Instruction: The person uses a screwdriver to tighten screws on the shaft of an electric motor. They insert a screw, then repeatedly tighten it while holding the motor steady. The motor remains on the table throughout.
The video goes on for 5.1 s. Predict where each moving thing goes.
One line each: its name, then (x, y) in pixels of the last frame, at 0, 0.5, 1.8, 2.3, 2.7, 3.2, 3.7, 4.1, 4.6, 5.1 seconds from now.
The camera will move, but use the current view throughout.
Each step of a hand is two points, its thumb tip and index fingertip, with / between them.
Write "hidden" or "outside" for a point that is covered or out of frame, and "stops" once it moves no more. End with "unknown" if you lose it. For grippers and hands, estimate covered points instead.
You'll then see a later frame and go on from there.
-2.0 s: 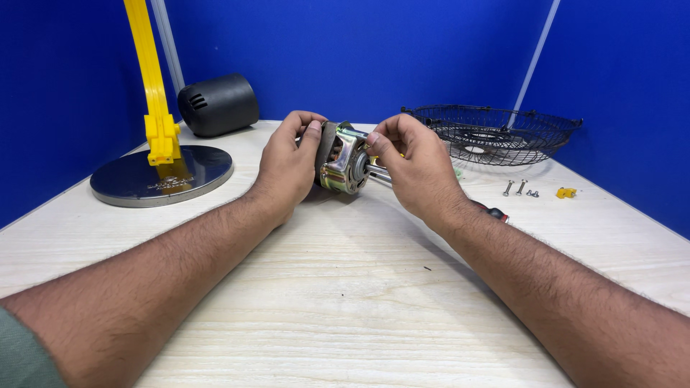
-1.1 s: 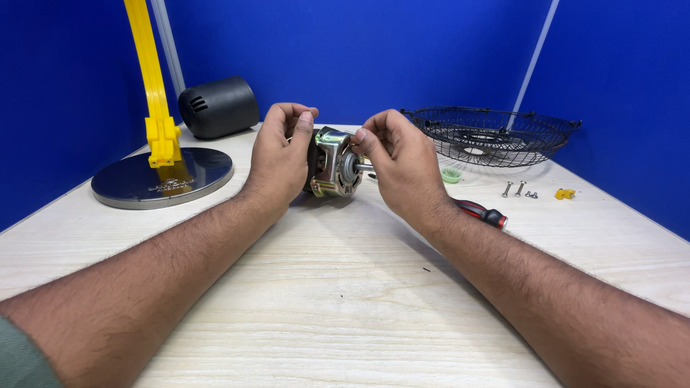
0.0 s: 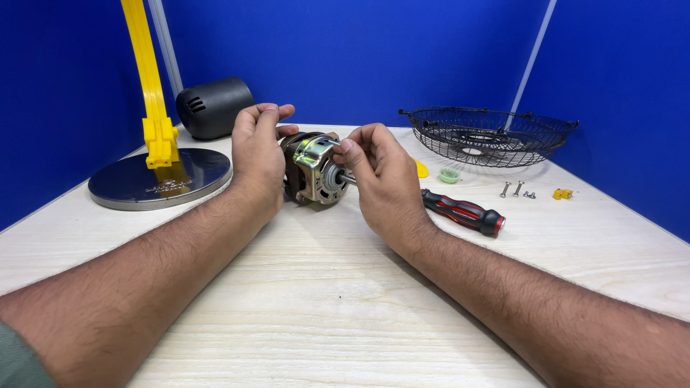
metal electric motor: (315, 168) (297, 165) (293, 154) stops
long silver screw: (332, 142) (315, 146) (408, 143) (404, 142) (406, 140) (427, 127) (431, 130) (426, 133) (422, 130) (424, 138)
small metal nut: hidden hidden (389, 139) (392, 140) (397, 138) (420, 124) (424, 128) (420, 132) (413, 129) (417, 137)
left hand: (271, 108)/(278, 110) (255, 110)/(261, 109) (383, 138)/(381, 138) (385, 144)/(392, 138) (391, 140)/(400, 137) (414, 129)/(424, 122) (417, 134)/(426, 123) (413, 139)/(421, 127) (404, 134)/(412, 123) (408, 141)/(418, 131)
right hand: (346, 142)/(344, 146) (324, 143)/(323, 151) (414, 150)/(413, 144) (415, 148)/(411, 146) (418, 147)/(414, 145) (439, 135)/(438, 127) (445, 133)/(445, 129) (441, 138)/(438, 131) (435, 141)/(430, 125) (438, 133)/(431, 145)

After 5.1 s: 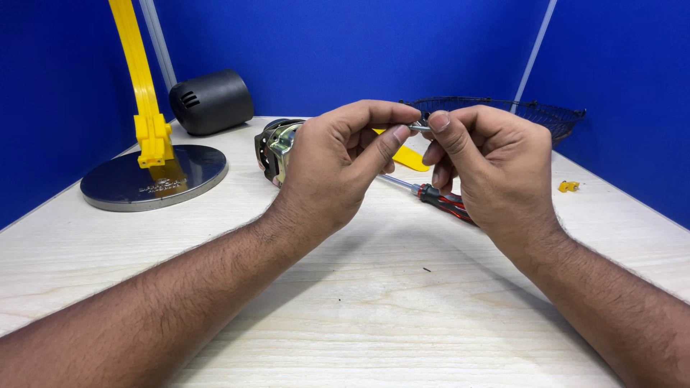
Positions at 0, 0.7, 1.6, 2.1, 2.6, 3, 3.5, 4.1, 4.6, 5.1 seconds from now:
long silver screw: (419, 128) (419, 144) (414, 127) (422, 138) (419, 140) (408, 134) (412, 135) (511, 133) (526, 177) (523, 188)
small metal nut: (412, 127) (411, 142) (404, 119) (411, 132) (409, 134) (401, 128) hidden hidden hidden hidden
left hand: (403, 132)/(412, 120) (403, 140)/(407, 135) (394, 123)/(405, 107) (398, 131)/(409, 130) (399, 131)/(409, 130) (390, 125)/(404, 125) (397, 134)/(406, 131) (411, 150)/(411, 143) (417, 163)/(416, 151) (415, 162)/(418, 150)
right hand: (435, 122)/(426, 136) (443, 110)/(426, 163) (429, 116)/(414, 143) (434, 108)/(417, 153) (427, 107)/(408, 149) (424, 121)/(411, 131) (424, 125)/(409, 124) (518, 139)/(519, 134) (533, 172)/(536, 169) (526, 181)/(532, 180)

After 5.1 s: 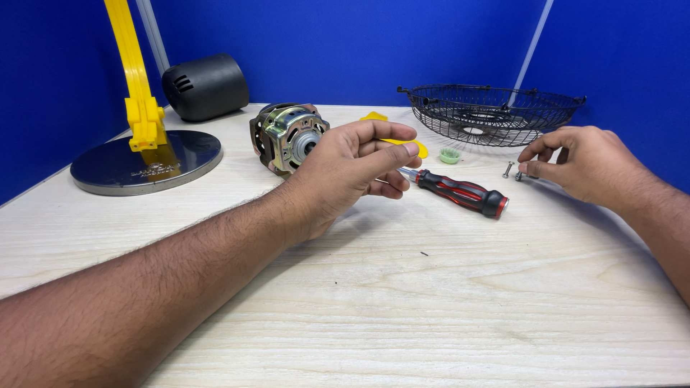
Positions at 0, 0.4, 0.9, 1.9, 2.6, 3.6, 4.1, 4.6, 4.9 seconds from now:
metal electric motor: (288, 137) (288, 137) (288, 137) (287, 138) (292, 136) (332, 138) (335, 138) (333, 138) (339, 141)
left hand: (412, 149)/(414, 137) (414, 145)/(412, 136) (384, 121)/(383, 128) (291, 116)/(261, 110) (287, 116)/(265, 122) (330, 152)/(308, 90) (334, 159)/(305, 108) (327, 158)/(300, 109) (334, 167)/(310, 114)
right hand: (522, 170)/(528, 169) (541, 151)/(546, 152) (456, 160)/(460, 159) (387, 179)/(390, 178) (384, 181)/(392, 181) (350, 167)/(353, 174) (371, 160)/(366, 182) (367, 175)/(375, 186) (376, 145)/(363, 175)

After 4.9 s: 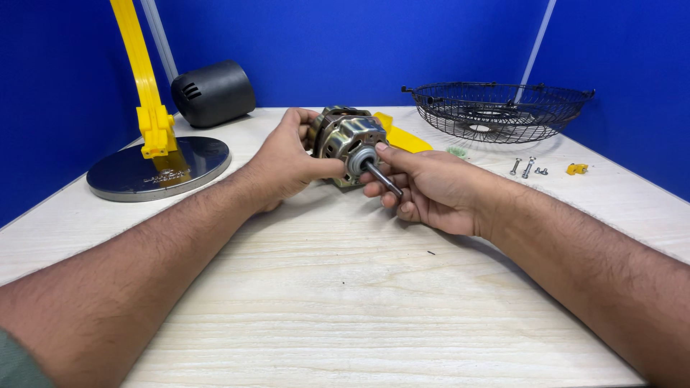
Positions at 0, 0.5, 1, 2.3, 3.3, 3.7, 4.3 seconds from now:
metal electric motor: (349, 145) (354, 150) (355, 145) (340, 146) (337, 150) (336, 149) (319, 138)
red and black screwdriver: (497, 194) (497, 194) (497, 194) (497, 194) (497, 194) (497, 194) (443, 169)
left hand: (345, 171)/(321, 120) (360, 164)/(323, 122) (357, 164)/(332, 117) (335, 160)/(316, 104) (348, 149)/(330, 106) (341, 135)/(333, 115) (317, 120)/(304, 108)
right hand: (385, 149)/(372, 178) (371, 177)/(380, 187) (383, 153)/(375, 178) (371, 160)/(377, 161) (368, 162)/(370, 137) (390, 124)/(370, 138) (442, 178)/(463, 181)

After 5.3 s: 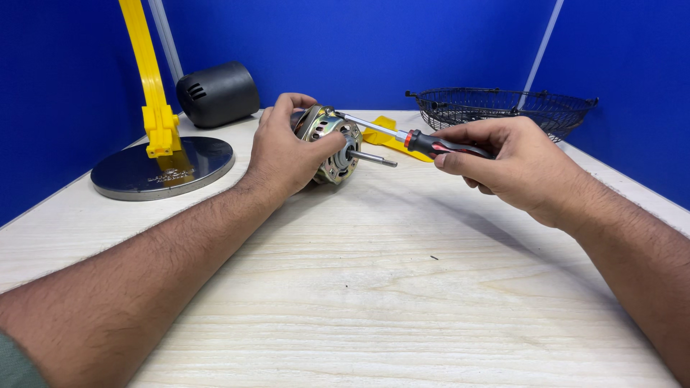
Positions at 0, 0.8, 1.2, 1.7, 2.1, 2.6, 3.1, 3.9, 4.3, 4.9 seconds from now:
red and black screwdriver: (431, 145) (426, 140) (428, 127) (427, 125) (426, 127) (428, 130) (428, 128) stops
right hand: (430, 162)/(431, 147) (427, 150)/(435, 143) (461, 116)/(451, 110) (460, 117)/(453, 125) (468, 96)/(447, 126) (467, 103)/(453, 123) (480, 96)/(457, 131) (459, 118)/(455, 114) (455, 119)/(454, 122) (451, 126)/(461, 104)

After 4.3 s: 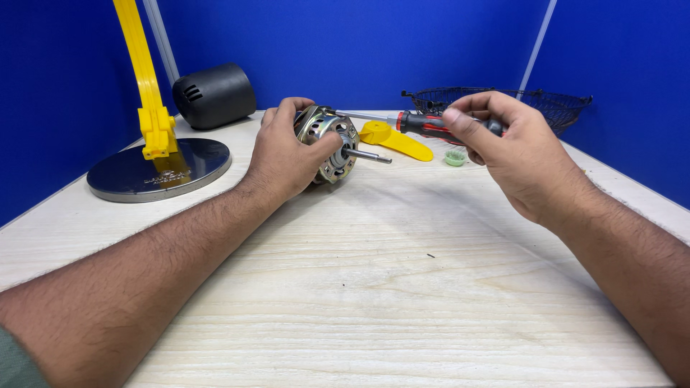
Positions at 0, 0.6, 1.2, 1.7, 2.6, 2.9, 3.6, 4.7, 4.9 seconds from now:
right hand: (452, 117)/(450, 120) (448, 124)/(457, 102) (451, 112)/(452, 106) (487, 86)/(462, 123) (467, 104)/(465, 96) (453, 123)/(469, 99) (467, 113)/(463, 97) (458, 111)/(459, 107) (462, 100)/(455, 104)

